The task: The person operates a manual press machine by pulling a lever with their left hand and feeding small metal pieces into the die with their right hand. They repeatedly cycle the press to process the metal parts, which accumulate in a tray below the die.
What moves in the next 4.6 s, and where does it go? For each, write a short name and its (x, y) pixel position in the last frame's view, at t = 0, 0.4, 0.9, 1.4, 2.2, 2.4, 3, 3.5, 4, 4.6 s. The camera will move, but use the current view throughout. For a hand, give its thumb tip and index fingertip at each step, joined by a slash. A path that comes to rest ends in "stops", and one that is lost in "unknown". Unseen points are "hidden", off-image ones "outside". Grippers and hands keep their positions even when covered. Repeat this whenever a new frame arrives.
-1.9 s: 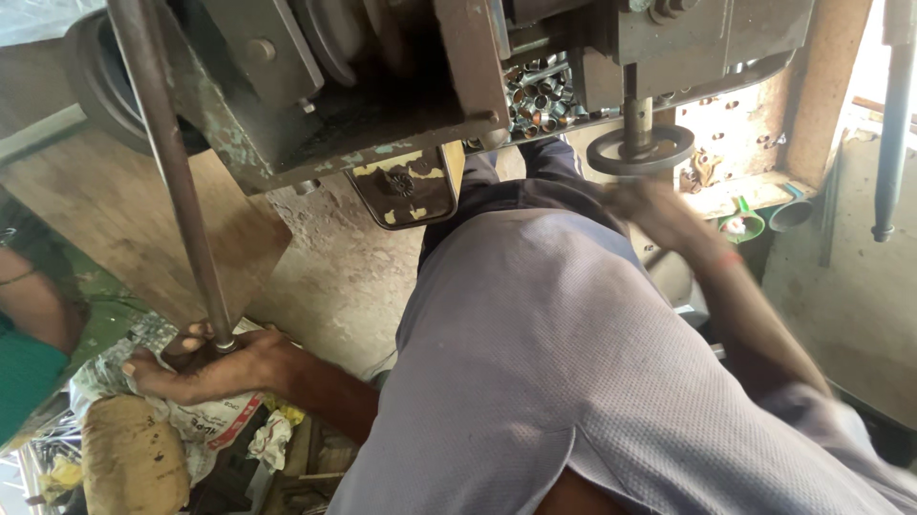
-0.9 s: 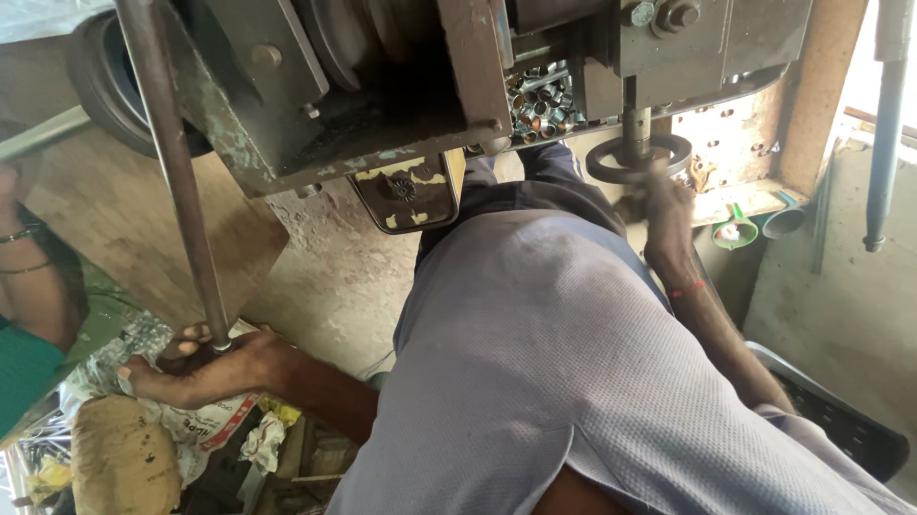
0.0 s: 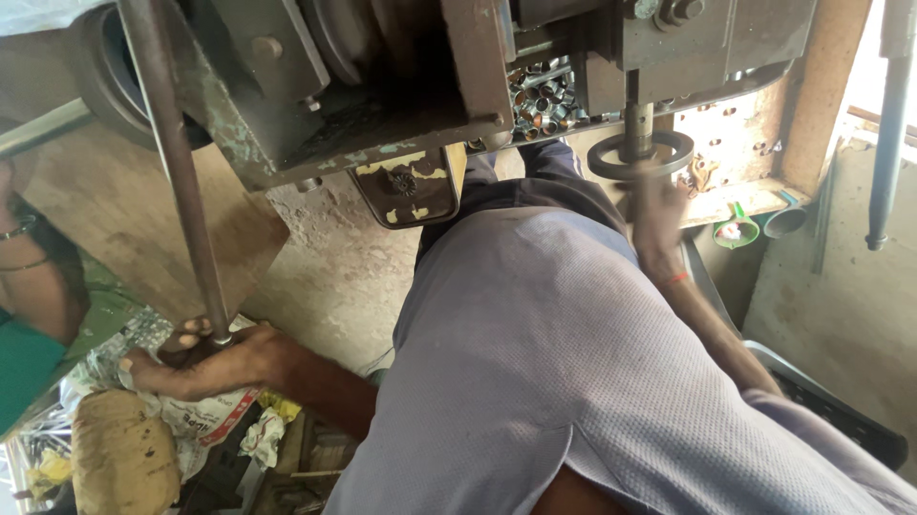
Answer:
right hand: (646, 168)/(630, 196) (643, 179)/(634, 185) (595, 175)/(600, 171) (611, 173)/(604, 185) (694, 143)/(656, 168) (588, 159)/(596, 167) (624, 165)/(621, 157) (622, 152)/(623, 149) (713, 134)/(655, 144) (594, 167)/(596, 170)

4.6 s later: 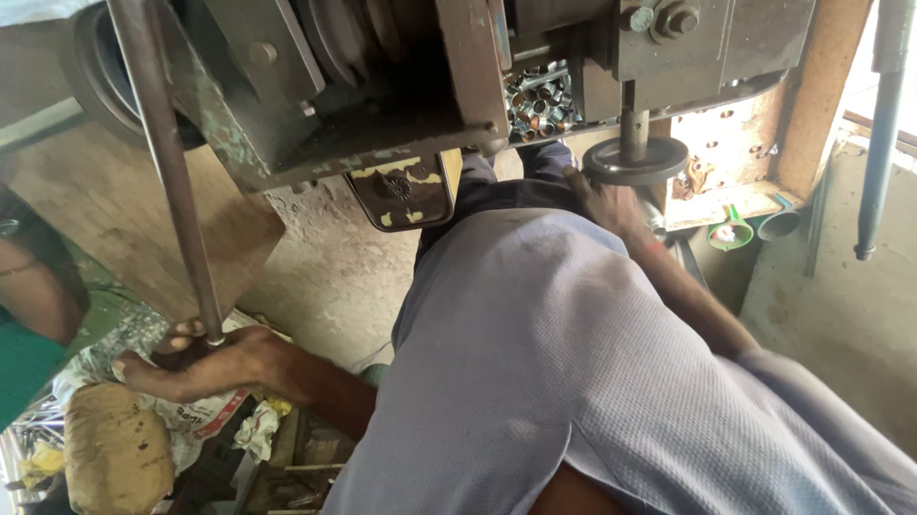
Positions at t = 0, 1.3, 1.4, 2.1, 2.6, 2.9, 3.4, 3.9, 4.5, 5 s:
left hand: (125, 372)/(128, 351) (118, 370)/(121, 347) (119, 369)/(122, 346) (130, 372)/(130, 346) (129, 375)/(130, 351) (139, 376)/(143, 348) (121, 372)/(127, 347) (119, 365)/(122, 345) (114, 356)/(134, 345) (129, 361)/(127, 336)
right hand: (594, 173)/(596, 175) (624, 172)/(612, 177) (675, 157)/(633, 171) (669, 163)/(640, 176) (618, 191)/(608, 194) (618, 157)/(621, 152) (606, 161)/(607, 157) (723, 140)/(666, 171) (593, 176)/(599, 182) (591, 175)/(588, 177)

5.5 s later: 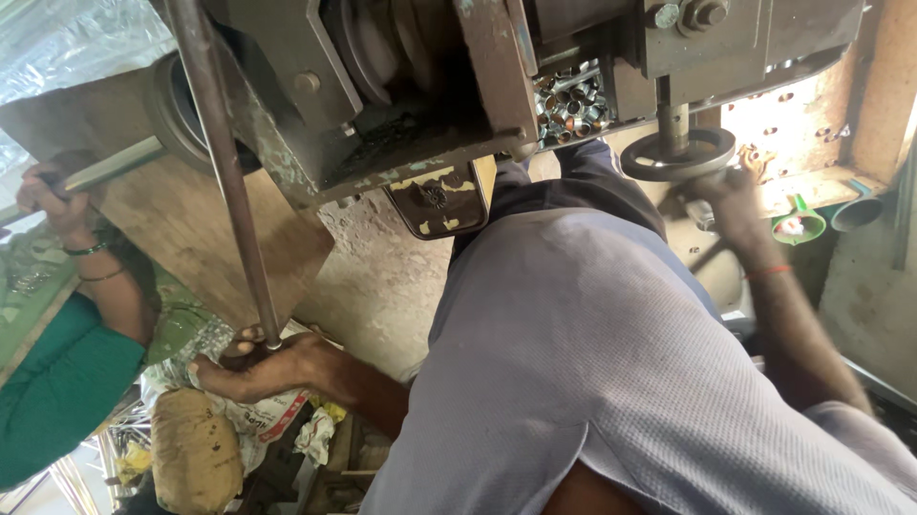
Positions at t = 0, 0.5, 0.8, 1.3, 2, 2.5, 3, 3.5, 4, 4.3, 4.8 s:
long steel lever: (228, 170) (229, 168) (228, 169) (248, 160) (261, 165) (251, 161) (245, 158) (250, 165) (250, 173) (242, 172) (243, 169)
left hand: (193, 372)/(202, 357) (194, 372)/(205, 356) (194, 369)/(206, 353) (202, 367)/(209, 342) (249, 344)/(211, 372) (197, 366)/(198, 338) (192, 370)/(207, 343) (204, 376)/(209, 345) (205, 374)/(211, 348) (207, 373)/(220, 344) (199, 373)/(202, 348)
right hand: (681, 181)/(671, 175) (745, 145)/(694, 145) (772, 137)/(717, 181) (642, 180)/(642, 182) (654, 170)/(646, 159) (644, 174)/(643, 165) (770, 139)/(707, 176) (748, 141)/(704, 163) (693, 181)/(680, 182) (673, 163)/(667, 150) (690, 157)/(683, 145)

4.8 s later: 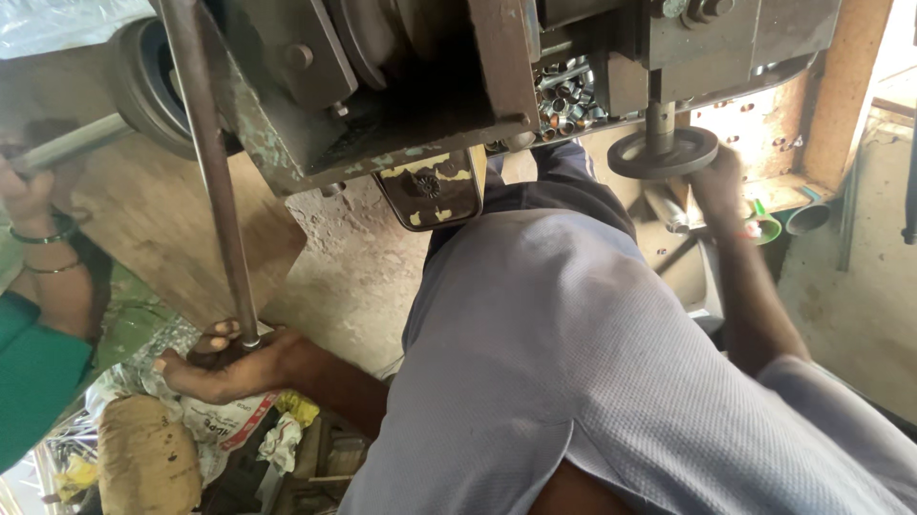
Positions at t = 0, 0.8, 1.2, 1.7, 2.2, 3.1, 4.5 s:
left hand: (164, 373)/(168, 347) (170, 376)/(165, 343) (162, 368)/(165, 342) (169, 382)/(165, 351) (183, 384)/(191, 353) (164, 377)/(171, 354) (181, 377)/(178, 363)
right hand: (668, 158)/(661, 147) (753, 133)/(701, 177) (651, 164)/(639, 176) (619, 199)/(615, 198) (594, 174)/(596, 183) (726, 142)/(673, 147) (622, 179)/(622, 176)

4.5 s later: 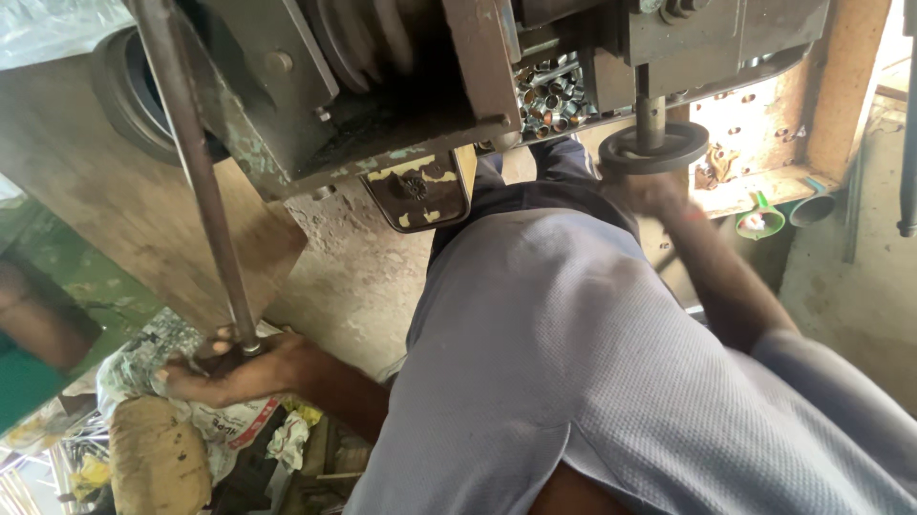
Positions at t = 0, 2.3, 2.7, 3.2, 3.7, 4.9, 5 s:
long steel lever: (198, 164) (248, 163) (234, 161) (241, 157) (271, 160) (225, 180) (225, 180)
dark metal handwheel: (653, 147) (600, 136) stops
small metal ring: hidden hidden (680, 109) (652, 139) (563, 167) (561, 222) (563, 223)
left hand: (172, 378)/(169, 364) (323, 308)/(335, 299) (318, 305)/(339, 292) (331, 303)/(336, 278) (342, 293)/(341, 270) (567, 243)/(557, 210) (564, 241)/(560, 213)
right hand: (615, 177)/(615, 174) (722, 45)/(692, 27) (717, 126)/(678, 136) (699, 139)/(661, 166) (574, 193)/(559, 182) (573, 230)/(564, 223) (575, 233)/(565, 228)

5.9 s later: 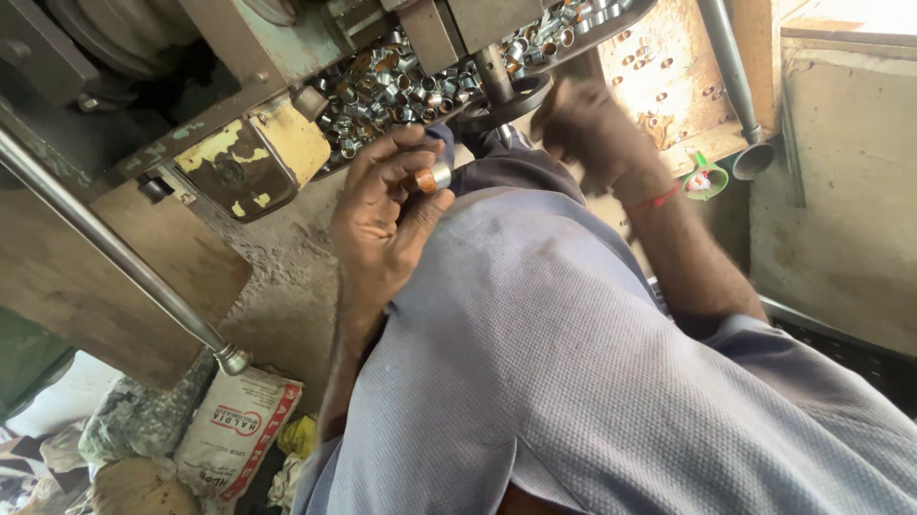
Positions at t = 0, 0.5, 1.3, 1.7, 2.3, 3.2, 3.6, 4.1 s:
small metal ring: (434, 176) (440, 165) (441, 145) (426, 120) (415, 132) (445, 128) (447, 120) (441, 121)
orange plastic handle: hidden hidden hidden (648, 34) outside (530, 89) (531, 84) (523, 88)
left hand: (446, 192)/(433, 153) (456, 181)/(436, 140) (440, 155)/(433, 129) (413, 130)/(415, 95) (411, 164)/(390, 112) (439, 146)/(425, 112) (444, 141)/(432, 110) (441, 135)/(427, 104)
right hand: (552, 87)/(543, 112) outside outside (637, 62)/(660, 35) (593, 37)/outside (556, 109)/(557, 86) (568, 105)/(552, 90) (552, 102)/(550, 86)

